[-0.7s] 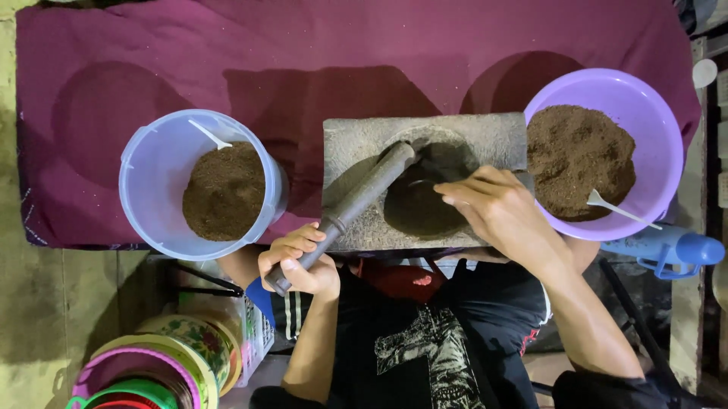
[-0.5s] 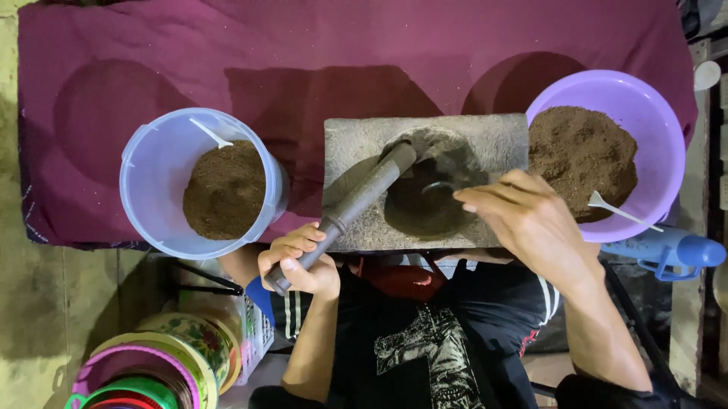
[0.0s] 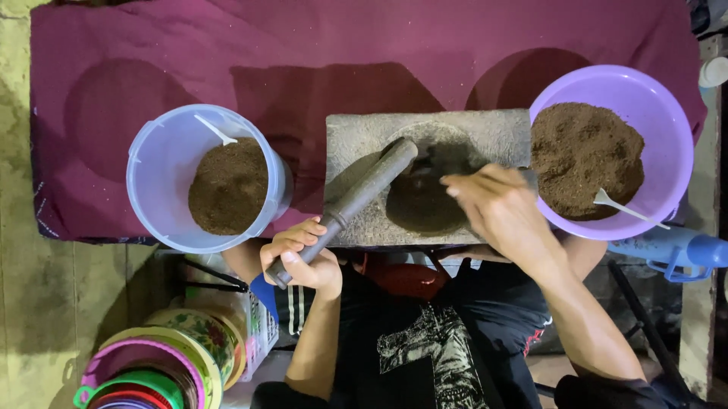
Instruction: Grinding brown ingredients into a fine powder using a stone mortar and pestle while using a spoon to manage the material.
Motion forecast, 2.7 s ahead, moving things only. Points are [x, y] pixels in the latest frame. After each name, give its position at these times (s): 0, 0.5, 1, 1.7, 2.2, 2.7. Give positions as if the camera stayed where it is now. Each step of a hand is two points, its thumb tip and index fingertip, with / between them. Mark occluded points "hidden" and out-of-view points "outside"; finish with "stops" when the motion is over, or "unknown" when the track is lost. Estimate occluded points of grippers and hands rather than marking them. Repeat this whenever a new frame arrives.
left hand: [287, 247]/[280, 251] [290, 249]/[282, 247] [285, 251]/[290, 245] [293, 247]/[284, 248] [292, 244]/[292, 246] [289, 245]/[301, 245]
right hand: [466, 186]/[449, 181] [459, 195]/[436, 191] [468, 193]/[449, 191] [472, 187]/[462, 187] [462, 190]/[452, 189] [455, 187]/[443, 173]

